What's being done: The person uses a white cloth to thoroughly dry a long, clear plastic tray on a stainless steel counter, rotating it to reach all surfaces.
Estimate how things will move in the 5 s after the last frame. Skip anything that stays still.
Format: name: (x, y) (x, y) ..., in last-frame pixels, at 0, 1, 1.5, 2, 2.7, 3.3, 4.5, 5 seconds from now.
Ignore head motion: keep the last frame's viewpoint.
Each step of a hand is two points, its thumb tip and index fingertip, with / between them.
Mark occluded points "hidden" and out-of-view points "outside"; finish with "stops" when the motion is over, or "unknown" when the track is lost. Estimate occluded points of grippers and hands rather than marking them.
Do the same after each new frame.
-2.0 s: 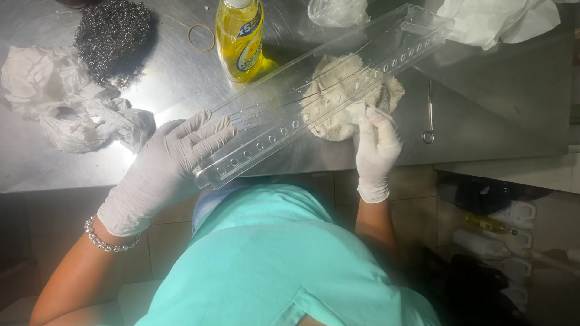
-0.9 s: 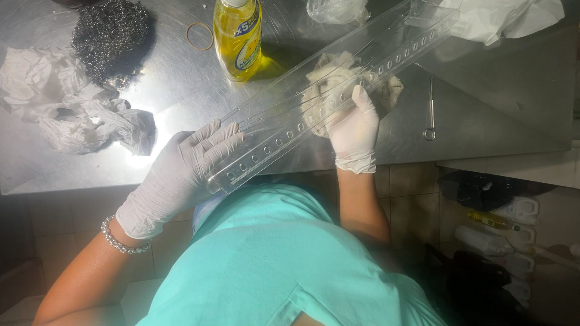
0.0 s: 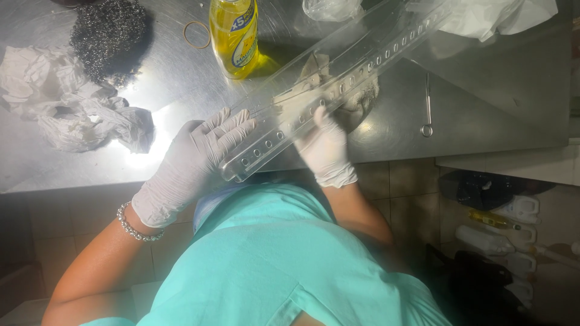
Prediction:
long clear plastic tray: (337, 80) (308, 101) (291, 110) (289, 101) (285, 105) (287, 103) stops
off-white cloth: (326, 95) (337, 92) (337, 89) (340, 89) (341, 88) (341, 89) (331, 97) (323, 98)
left hand: (234, 164)/(256, 119) (182, 171)/(212, 136) (163, 176)/(185, 139) (165, 166)/(173, 125) (163, 168)/(175, 125) (171, 161)/(180, 127) (177, 159)/(180, 128) (171, 171)/(183, 131)
right hand: (320, 104)/(312, 97) (395, 57)/(389, 55) (423, 47)/(415, 33) (420, 52)/(396, 38) (424, 51)/(409, 36) (421, 50)/(396, 37) (397, 59)/(400, 55) (367, 75)/(370, 69)

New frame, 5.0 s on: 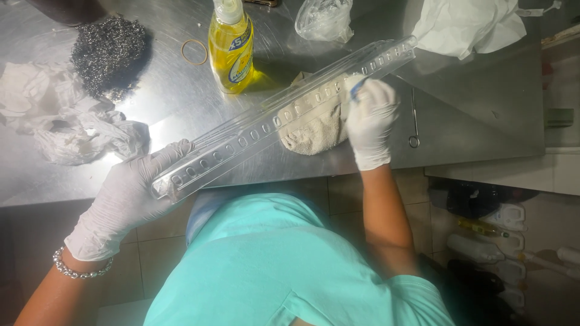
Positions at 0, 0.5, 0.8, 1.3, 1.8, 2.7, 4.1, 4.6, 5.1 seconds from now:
long clear plastic tray: (285, 115) (296, 117) (297, 114) (294, 116) (293, 113) (296, 120) (299, 132) stops
thin metal scissors: (414, 119) (414, 119) (414, 119) (414, 119) (414, 119) (414, 119) (391, 122) (381, 128) (388, 135)
left hand: (171, 185)/(184, 145) (176, 181)/(194, 141) (176, 178)/(193, 141) (172, 181)/(193, 139) (169, 182)/(190, 140) (179, 175)/(195, 142) (209, 196)/(220, 146) (209, 187)/(220, 151) (205, 183)/(219, 144)
right hand: (359, 92)/(361, 87) (326, 132)/(331, 121) (383, 101)/(367, 87) (379, 81)/(355, 74) (373, 80)/(348, 75) (374, 119)/(385, 124) (419, 146)/(402, 123) (410, 158)/(389, 125) (397, 145)/(377, 141)

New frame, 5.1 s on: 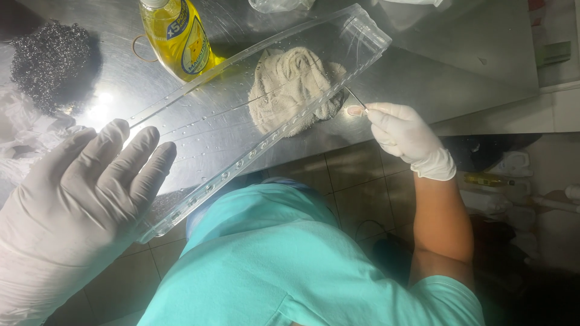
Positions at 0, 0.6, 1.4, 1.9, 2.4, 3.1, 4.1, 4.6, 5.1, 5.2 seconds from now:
long clear plastic tray: (251, 116) (251, 116) (249, 115) (251, 115) (250, 114) (250, 113) (250, 108) (249, 98) stops
thin metal scissors: (361, 102) (359, 98) (353, 94) (353, 96) (354, 94) (350, 93) (364, 108) (394, 70) (400, 81) (400, 81)
left hand: (160, 187)/(162, 144) (185, 211)/(162, 148) (133, 162)/(159, 146) (140, 171)/(159, 147) (165, 191)/(157, 145) (154, 184)/(160, 144) (140, 177)/(153, 142) (129, 175)/(141, 134) stops
right hand: (370, 112)/(351, 111) (374, 107)/(366, 91) (377, 110)/(364, 92) (382, 116)/(363, 97) (386, 111)/(364, 96) (375, 113)/(359, 95) (375, 116)/(367, 105) (402, 87)/(402, 70) (324, 111)/(329, 110) (343, 99)/(343, 100)

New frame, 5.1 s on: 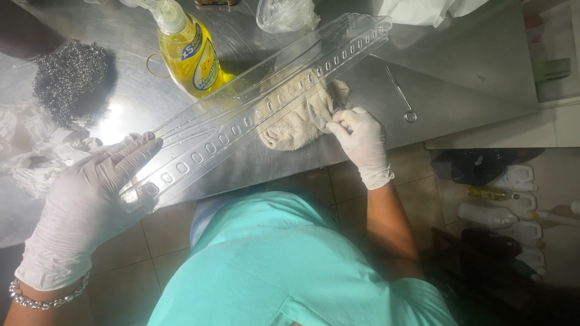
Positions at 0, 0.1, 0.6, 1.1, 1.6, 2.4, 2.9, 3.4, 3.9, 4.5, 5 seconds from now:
long clear plastic tray: (258, 109) (259, 109) (262, 115) (263, 112) (265, 112) (264, 102) (279, 90) (283, 87) (279, 102) (251, 112) (255, 118)
off-white cloth: (299, 107) (300, 107) (308, 105) (299, 105) (307, 104) (279, 110) (258, 121) (205, 156) (227, 140) (218, 142) (238, 133)
left hand: (146, 186)/(155, 141) (144, 183)/(156, 141) (142, 191)/(159, 152) (144, 187)/(163, 147) (156, 193)/(165, 152) (162, 186)/(169, 143) (182, 181)/(193, 131) (195, 180)/(201, 132) (183, 178)/(202, 141) (168, 148)/(162, 124) (158, 142)/(144, 139)
right hand: (329, 125)/(333, 124) (347, 113)/(347, 114) (365, 72)/(365, 66) (338, 78)/(340, 83) (356, 67)/(366, 74) (315, 85)/(314, 94) (274, 114)/(271, 96) (211, 179)/(200, 154) (279, 133)/(274, 117) (264, 138)/(264, 111) (294, 125)/(291, 100)

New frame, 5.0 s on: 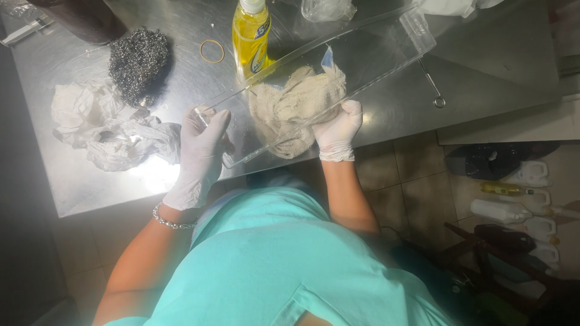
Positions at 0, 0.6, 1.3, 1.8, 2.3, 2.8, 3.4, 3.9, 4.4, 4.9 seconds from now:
long clear plastic tray: (315, 91) (336, 78) (352, 70) (397, 47) (397, 51) (409, 43) (395, 31) (404, 39) (402, 41) (386, 36)
off-white cloth: (295, 107) (300, 107) (309, 102) (304, 104) (316, 102) (309, 105) (310, 103) (321, 102) (328, 100) (314, 101)
left hand: (232, 110)/(215, 109) (236, 116)/(222, 122) (237, 120)/(225, 119) (277, 107)/(257, 106) (268, 108)/(253, 107) (282, 99)/(267, 95) (277, 98)/(261, 97) (284, 98)/(268, 97) (278, 97)/(266, 97) (272, 93)/(259, 93)
right hand: (342, 102)/(336, 80) (357, 92)/(352, 65) (375, 88)/(367, 62) (383, 105)/(353, 74) (414, 74)/(387, 41) (403, 99)/(331, 50) (389, 94)/(348, 90) (402, 77)/(391, 59) (414, 71)/(394, 59) (386, 73)/(365, 65)

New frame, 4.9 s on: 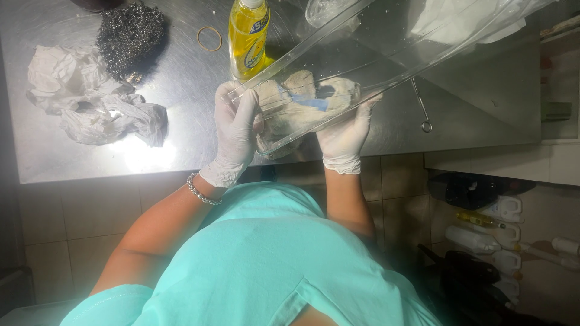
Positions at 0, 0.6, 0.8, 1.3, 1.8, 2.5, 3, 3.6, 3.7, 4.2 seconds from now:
long clear plastic tray: (376, 54) (374, 52) (374, 53) (348, 57) (295, 63) (291, 64) (288, 63) (289, 62) (283, 59) (316, 58)
off-white cloth: (299, 106) (302, 105) (298, 107) (286, 109) (289, 114) (275, 113) (268, 114) (268, 114) (278, 112) (279, 109)
left hand: (256, 91)/(245, 90) (259, 92)/(249, 89) (256, 90)/(246, 89) (237, 82)/(220, 93) (207, 81)/(184, 92) (217, 86)/(195, 95) (223, 91)/(199, 99) (208, 82)/(190, 92) (203, 80)/(185, 92) (198, 69)/(184, 92)
right hand: (371, 91)/(354, 79) (372, 89)/(361, 71) (366, 91)/(352, 73) (346, 91)/(335, 74) (351, 106)/(358, 109) (324, 92)/(325, 95) (310, 97)/(309, 103) (306, 93)/(308, 89) (334, 102)/(341, 94) (363, 107)/(330, 74)

